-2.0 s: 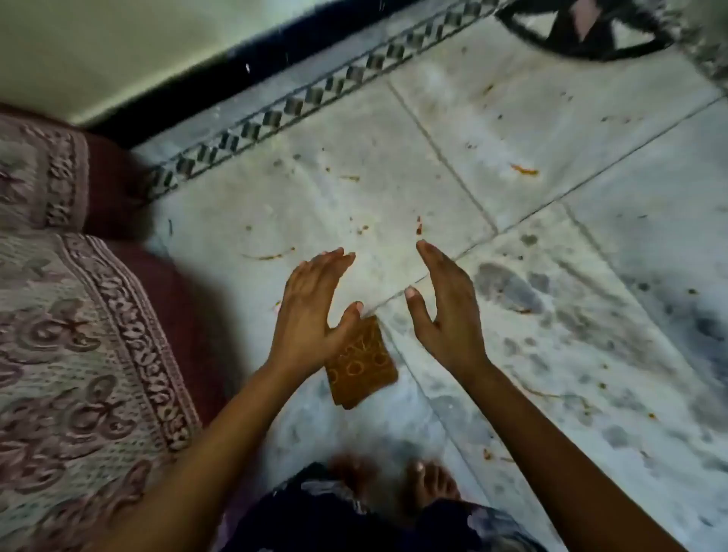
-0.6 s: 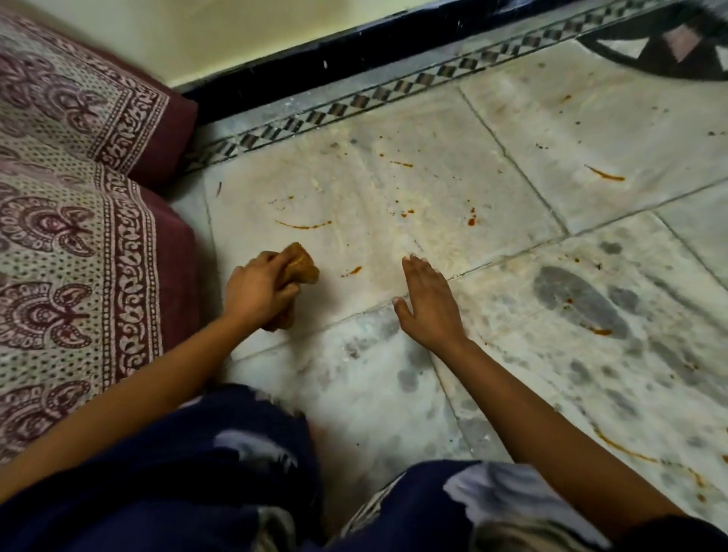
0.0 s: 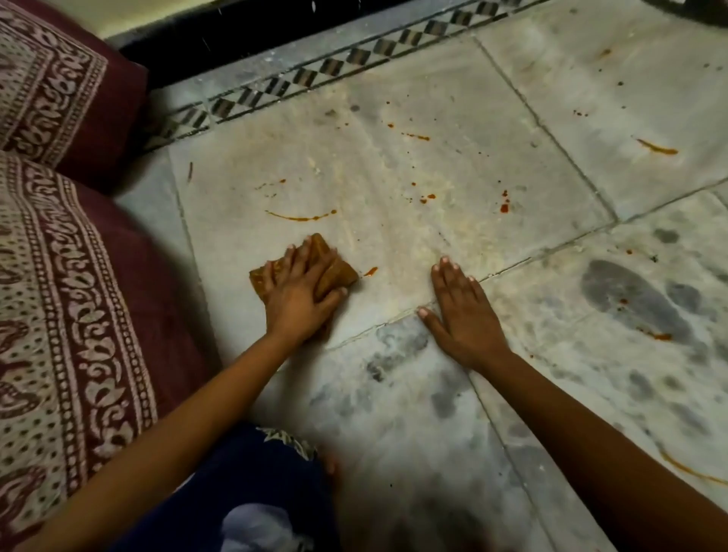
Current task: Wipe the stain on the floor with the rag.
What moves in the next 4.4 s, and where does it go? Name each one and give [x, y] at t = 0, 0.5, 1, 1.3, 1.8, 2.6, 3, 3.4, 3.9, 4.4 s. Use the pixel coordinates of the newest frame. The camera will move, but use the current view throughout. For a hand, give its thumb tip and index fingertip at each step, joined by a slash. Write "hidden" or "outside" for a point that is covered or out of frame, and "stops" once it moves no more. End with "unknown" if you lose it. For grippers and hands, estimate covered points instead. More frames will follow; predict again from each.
brown folded rag: [305, 278] [344, 251] [367, 249] [310, 275] [331, 266] [308, 205] [262, 190] [245, 230] [230, 227] [248, 231]
left hand: [344, 290]/[335, 250] [379, 269]/[376, 232] [399, 274]/[402, 234] [339, 292]/[347, 253] [357, 283]/[362, 244] [344, 217]/[333, 185] [295, 197]/[283, 168] [275, 243]/[267, 209] [258, 242]/[251, 205] [273, 252]/[275, 208]
right hand: [420, 308]/[437, 264] [420, 306]/[439, 266] [422, 306]/[441, 263] [425, 299]/[442, 262] [420, 284]/[437, 253] [385, 265]/[394, 229] stops

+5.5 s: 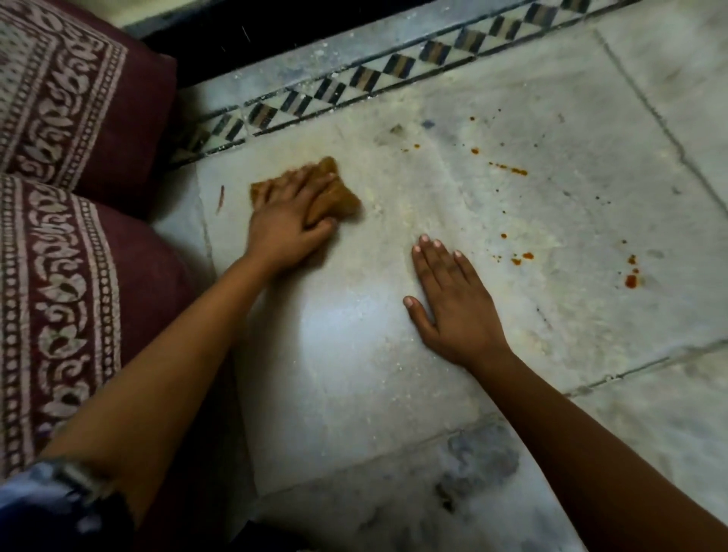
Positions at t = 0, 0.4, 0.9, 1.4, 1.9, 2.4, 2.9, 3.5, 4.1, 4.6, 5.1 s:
brown folded rag: [306, 201] [385, 167] [434, 171] [430, 148] [450, 112] [473, 92] [492, 105] [563, 120] [610, 166] [534, 207] [518, 257]
left hand: [333, 219]/[329, 171] [417, 184]/[413, 137] [470, 195]/[465, 147] [467, 167]/[457, 125] [489, 126]/[476, 93] [517, 99]/[494, 70] [535, 124]/[516, 92] [600, 143]/[596, 100] [647, 198]/[646, 159] [567, 241]/[574, 194] [561, 282]/[565, 228]
right hand: [408, 292]/[420, 245] [410, 291]/[420, 246] [454, 286]/[477, 241] [531, 282]/[569, 248] [535, 283]/[569, 251] [532, 285]/[567, 253] [532, 286]/[567, 254] [532, 286]/[565, 255] [533, 284]/[565, 255] [613, 324]/[663, 294] [614, 336]/[664, 306]

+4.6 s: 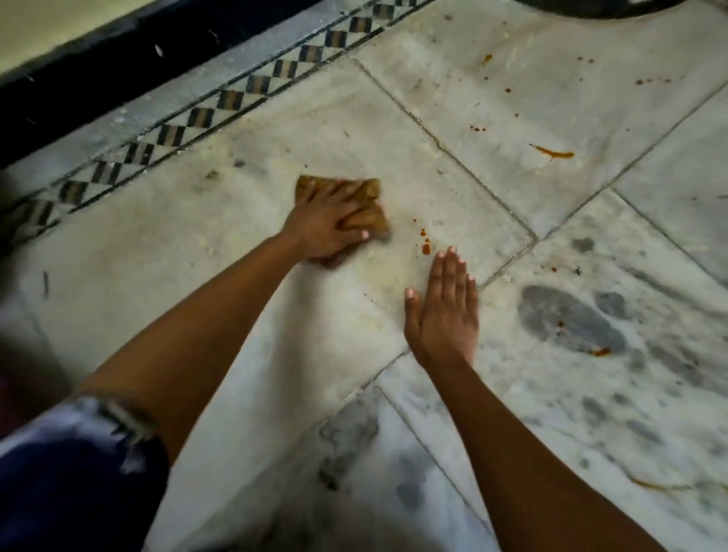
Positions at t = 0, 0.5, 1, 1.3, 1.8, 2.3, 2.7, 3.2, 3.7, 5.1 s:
brown folded rag: [341, 212] [337, 256] [318, 296] [206, 241] [255, 248] [380, 254] [405, 260] [416, 263] [443, 240] [314, 276]
left hand: [371, 232]/[370, 192] [371, 266]/[366, 223] [348, 326]/[346, 274] [241, 242]/[219, 209] [285, 262]/[277, 224] [403, 279]/[408, 234] [431, 290]/[436, 246] [451, 289]/[442, 246] [475, 265]/[470, 222] [344, 302]/[339, 253]
right hand: [412, 288]/[443, 253] [420, 296]/[452, 261] [421, 296]/[452, 261] [420, 296]/[454, 260] [423, 296]/[455, 261] [460, 295]/[496, 266] stops

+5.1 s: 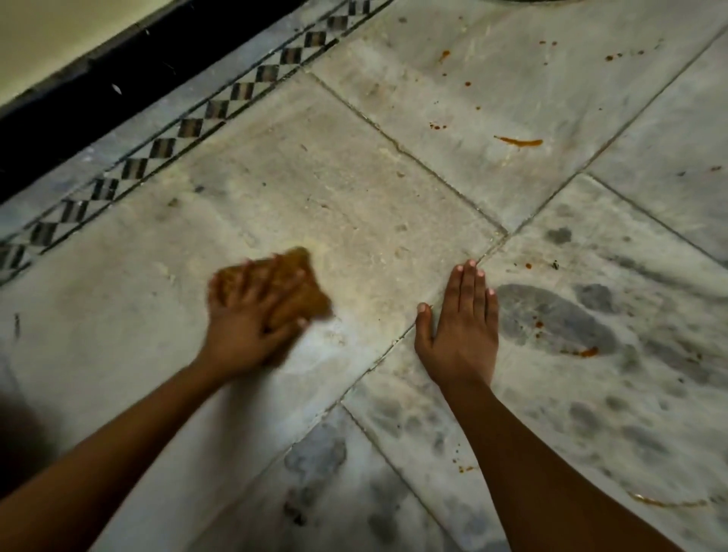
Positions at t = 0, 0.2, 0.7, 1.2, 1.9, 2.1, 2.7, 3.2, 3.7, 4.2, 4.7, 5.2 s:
brown folded rag: [272, 296] [248, 224] [315, 344] [411, 123] [439, 113] [427, 122] [475, 147] [490, 147] [485, 154] [486, 181] [466, 113] [462, 123]
left hand: [304, 320]/[298, 270] [288, 229]/[264, 195] [330, 322]/[323, 298] [444, 34]/[420, 77] [452, 115]/[443, 84] [462, 129]/[452, 103] [498, 168]/[504, 137] [507, 179]/[519, 149] [501, 183]/[517, 147] [505, 210]/[523, 177] [495, 129]/[494, 94] [487, 147]/[489, 115]
right hand: [426, 302]/[465, 267] [426, 302]/[464, 268] [438, 291]/[474, 252] [591, 236]/[626, 165] [532, 195]/[571, 162] [536, 188]/[580, 161] [534, 191]/[576, 166] [535, 191]/[577, 167] [535, 190]/[582, 165] [581, 170]/[622, 153] [508, 154]/[548, 131] [506, 154]/[546, 134]

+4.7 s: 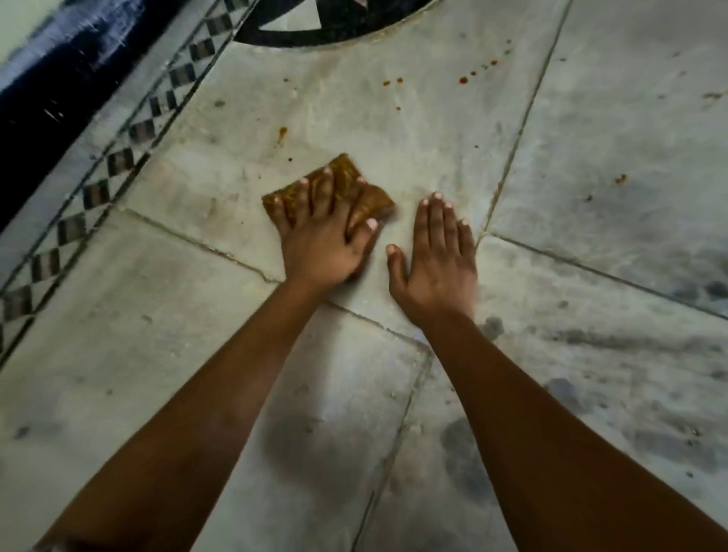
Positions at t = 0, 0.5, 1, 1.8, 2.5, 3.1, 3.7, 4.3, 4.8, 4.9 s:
brown folded rag: [329, 205] [326, 228] [285, 232] [206, 132] [279, 103] [348, 107] [385, 117] [383, 135] [416, 111] [393, 76]
left hand: [369, 214]/[352, 170] [365, 251]/[355, 203] [321, 251]/[304, 206] [233, 117]/[195, 106] [317, 99]/[286, 74] [380, 117]/[367, 82] [415, 116]/[398, 81] [410, 150]/[406, 108] [443, 120]/[435, 84] [419, 78]/[403, 45]
right hand: [394, 244]/[429, 197] [393, 244]/[429, 200] [393, 243]/[429, 198] [394, 243]/[430, 199] [394, 243]/[428, 201] [395, 245]/[429, 204] [395, 242]/[428, 197] [485, 204]/[529, 159] stops

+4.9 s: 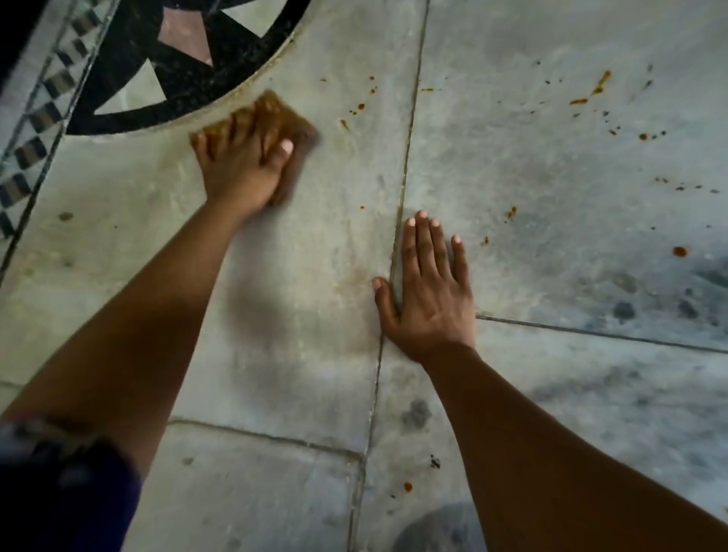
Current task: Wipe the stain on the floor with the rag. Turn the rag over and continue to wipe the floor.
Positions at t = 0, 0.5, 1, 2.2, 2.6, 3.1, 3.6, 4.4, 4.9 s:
brown folded rag: [256, 142] [281, 135] [322, 126] [313, 133] [287, 199] [241, 214] [284, 280] outside outside
left hand: [284, 141]/[258, 106] [315, 138]/[292, 100] [350, 134]/[339, 94] [350, 140]/[324, 103] [326, 207]/[298, 163] [283, 218]/[248, 179] [330, 303]/[312, 249] outside/[692, 548] outside
right hand: [380, 275]/[415, 219] [380, 275]/[414, 222] [381, 277]/[412, 223] [380, 275]/[418, 219] [379, 277]/[418, 219] [380, 275]/[421, 217] [383, 272]/[419, 219] outside outside

